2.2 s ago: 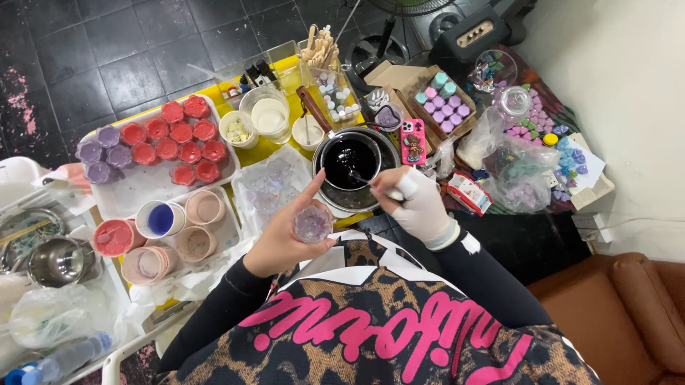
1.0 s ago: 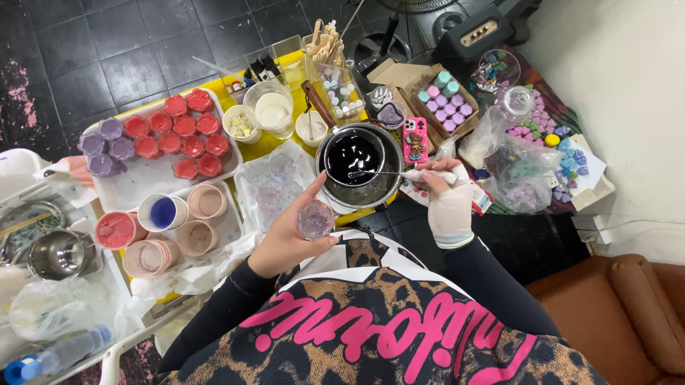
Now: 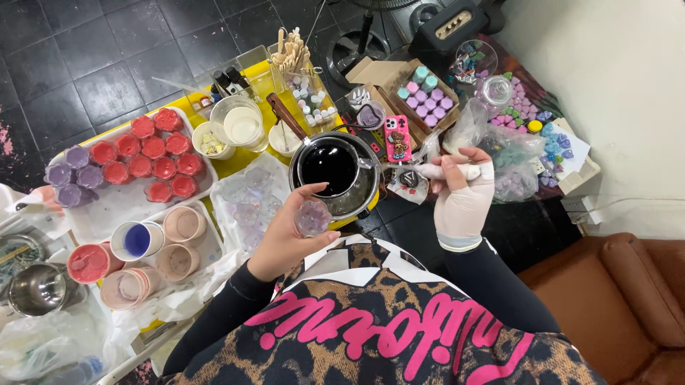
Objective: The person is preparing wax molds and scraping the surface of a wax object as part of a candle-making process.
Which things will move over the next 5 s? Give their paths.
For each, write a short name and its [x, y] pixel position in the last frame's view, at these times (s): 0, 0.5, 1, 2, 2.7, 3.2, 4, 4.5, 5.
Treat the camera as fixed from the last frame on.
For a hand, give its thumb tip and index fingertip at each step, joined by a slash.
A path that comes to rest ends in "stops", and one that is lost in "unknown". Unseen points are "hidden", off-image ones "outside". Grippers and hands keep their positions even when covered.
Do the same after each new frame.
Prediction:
translucent purple flower mold: [312, 217] [330, 202] [335, 210] [336, 211] [339, 213] [335, 204] [324, 200] [327, 207] [335, 212]
long metal spoon with white handle: [426, 169] [396, 214] [384, 228] [378, 233] [384, 227] [386, 210] [378, 217] [372, 229] [374, 231]
left hand: [334, 237]/[323, 186] [351, 216]/[346, 190] [356, 230]/[352, 204] [347, 226]/[348, 198] [349, 214]/[351, 196] [344, 208]/[345, 188] [340, 199]/[331, 180] [346, 205]/[335, 191] [344, 213]/[344, 198]
right hand: [450, 161]/[465, 150] [434, 249]/[438, 229] [395, 269]/[416, 253] [384, 274]/[401, 263] [387, 264]/[406, 258] [416, 212]/[423, 207] [385, 236]/[399, 230] [376, 259]/[393, 249] [384, 262]/[396, 253]

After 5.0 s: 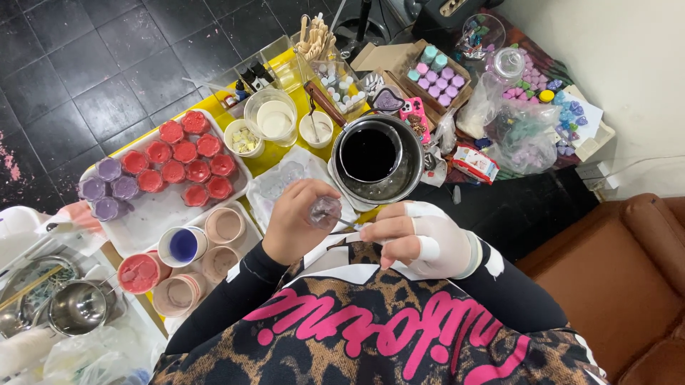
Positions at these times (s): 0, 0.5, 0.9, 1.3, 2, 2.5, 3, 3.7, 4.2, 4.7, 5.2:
translucent purple flower mold: [325, 212] [325, 206] [322, 202] [311, 200] [310, 210] [306, 210] [308, 210] [311, 203] [300, 199] [314, 185] [324, 189]
long metal spoon with white handle: [363, 228] [373, 214] [377, 208] [412, 178] [408, 180] [424, 162] [429, 167] [455, 164] [455, 159] [424, 175] [353, 223]
left hand: [336, 212]/[333, 197] [334, 210]/[334, 195] [330, 206]/[328, 189] [322, 202]/[318, 184] [330, 209]/[318, 194] [325, 212]/[314, 191] [327, 213]/[314, 190] [279, 197]/[302, 189] [271, 190]/[296, 184] [286, 160]/[316, 163] [292, 153]/[329, 158]
right hand: [376, 259]/[385, 249] [389, 227]/[400, 221] [406, 199]/[410, 194] [450, 163]/[451, 164] [401, 184]/[405, 174] [450, 163]/[464, 159] [457, 168]/[466, 163] [490, 156]/[498, 148] [482, 146]/[502, 139] [473, 187]/[482, 165] [359, 261]/[371, 252]

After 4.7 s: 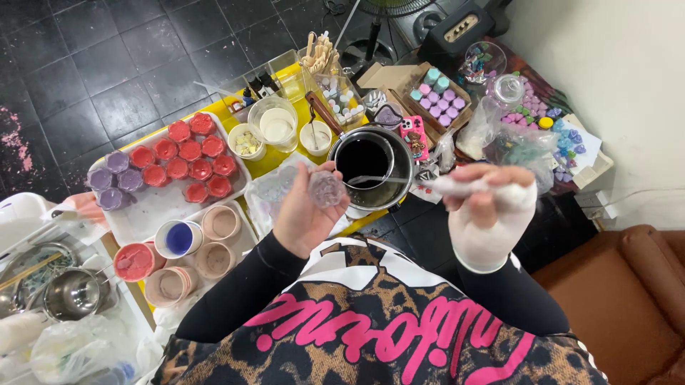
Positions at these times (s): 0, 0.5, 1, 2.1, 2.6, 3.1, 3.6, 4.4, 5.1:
translucent purple flower mold: [325, 189] [336, 193] [335, 192] [331, 191] [330, 194] [341, 196] [336, 192] stops
long metal spoon with white handle: [437, 185] [366, 226] [371, 217] [366, 214] [356, 231] [373, 215] [378, 216] [369, 221] [366, 226]
left hand: [300, 163]/[329, 167] [307, 157]/[343, 163] [307, 157]/[339, 164] [298, 160]/[326, 168] [303, 164]/[330, 173] [316, 164]/[340, 174] [311, 160]/[335, 168] [312, 164]/[337, 163] [306, 161]/[329, 164]
right hand: [484, 199]/[494, 178] [369, 264]/[383, 254] [374, 258]/[387, 250] [372, 253]/[383, 246] [387, 273]/[373, 267] [389, 251]/[395, 246] [386, 240]/[402, 235] [370, 246]/[382, 251] [368, 256]/[383, 261]

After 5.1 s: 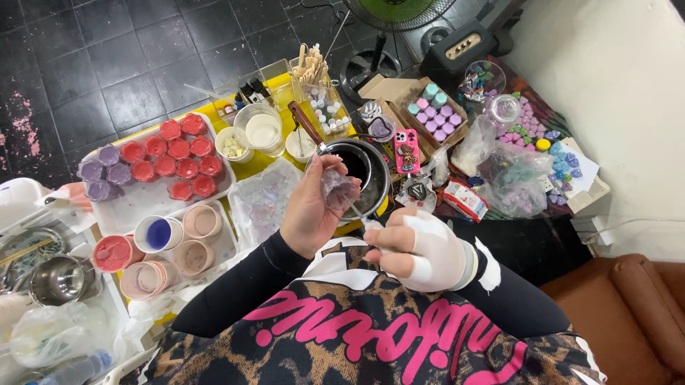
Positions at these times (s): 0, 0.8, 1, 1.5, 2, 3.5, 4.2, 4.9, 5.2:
translucent purple flower mold: [339, 190] [345, 179] [346, 177] [344, 175] [342, 169] [341, 165] stops
long metal spoon with white handle: [369, 225] [372, 219] [367, 213] [363, 208] [372, 215] [374, 193] [381, 193] [390, 207] [379, 188]
left hand: [312, 158]/[335, 162] [318, 147]/[349, 153] [323, 145]/[350, 156] [324, 144]/[346, 156] [327, 140]/[343, 149] [324, 139]/[343, 146] [321, 138]/[339, 144] stops
right hand: [369, 254]/[385, 259] [376, 256]/[384, 253] [373, 253]/[373, 248] [371, 245]/[368, 238] [374, 249]/[385, 247] [382, 210]/[398, 216] [391, 210]/[411, 216] [402, 220]/[422, 224] [388, 201]/[408, 209]

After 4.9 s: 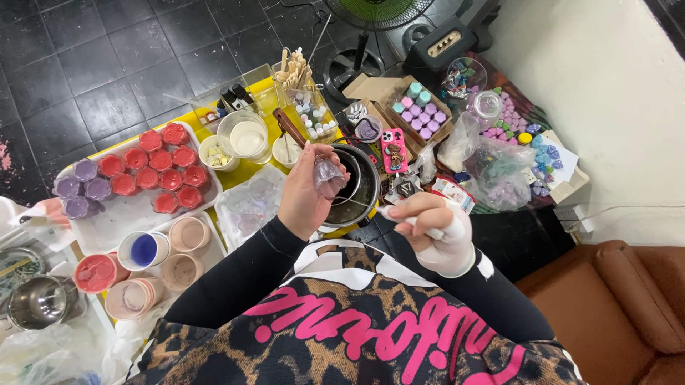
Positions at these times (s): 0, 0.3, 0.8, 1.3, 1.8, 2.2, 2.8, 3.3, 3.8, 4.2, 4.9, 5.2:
translucent purple flower mold: [329, 173] [330, 171] [330, 172] [333, 175] [337, 176] [336, 175] [334, 172] [335, 172] [340, 179] stops
long metal spoon with white handle: [385, 212] [373, 193] [384, 203] [374, 216] [366, 209] [371, 202] [364, 201] [359, 211] [363, 220] [362, 213] stops
left hand: [306, 146]/[326, 152] [309, 145]/[329, 150] [310, 146]/[328, 150] [313, 149]/[331, 154] [316, 148]/[334, 155] [317, 148]/[334, 156] [315, 145]/[332, 144] [318, 150]/[334, 148] [331, 155]/[338, 151] stops
right hand: [397, 224]/[418, 227] [383, 205]/[403, 212] [391, 219]/[414, 226] [383, 238]/[391, 241] [369, 238]/[380, 236] [376, 233]/[389, 233] [367, 224]/[382, 230] [370, 251]/[364, 244] [378, 258]/[368, 253] [368, 248]/[374, 246] [365, 238]/[374, 234] [369, 242]/[369, 238]

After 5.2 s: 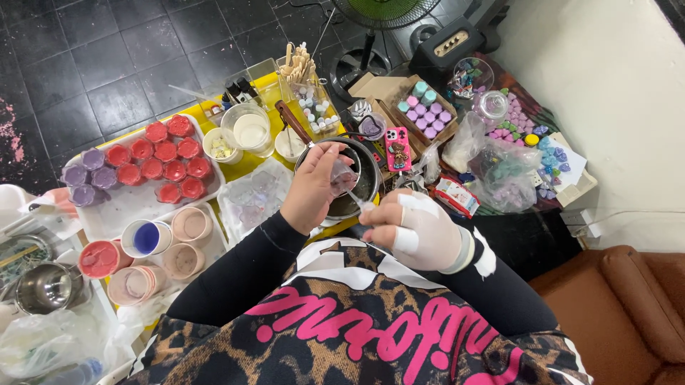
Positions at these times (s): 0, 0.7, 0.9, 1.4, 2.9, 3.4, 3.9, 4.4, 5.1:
translucent purple flower mold: [342, 176] [339, 175] [339, 173] [336, 175] [327, 168] [328, 168] [329, 167] [331, 168] [334, 163]
long metal spoon with white handle: [364, 205] [371, 219] [378, 211] [365, 215] [375, 204] [377, 199] [374, 189] [382, 201] [404, 205]
left hand: [332, 148]/[341, 149] [331, 148]/[338, 147] [328, 147]/[337, 147] [320, 147]/[332, 148] [304, 142]/[321, 145] [305, 142]/[322, 145] [308, 141]/[324, 145] [309, 141]/[325, 145] [315, 140]/[329, 133]
right hand: [371, 239]/[370, 235] [377, 249]/[390, 251] [378, 239]/[396, 243] [370, 250]/[377, 247] [383, 219]/[401, 229] [383, 216]/[405, 223] [384, 205]/[403, 210] [391, 213]/[411, 219] [422, 222]/[446, 229]

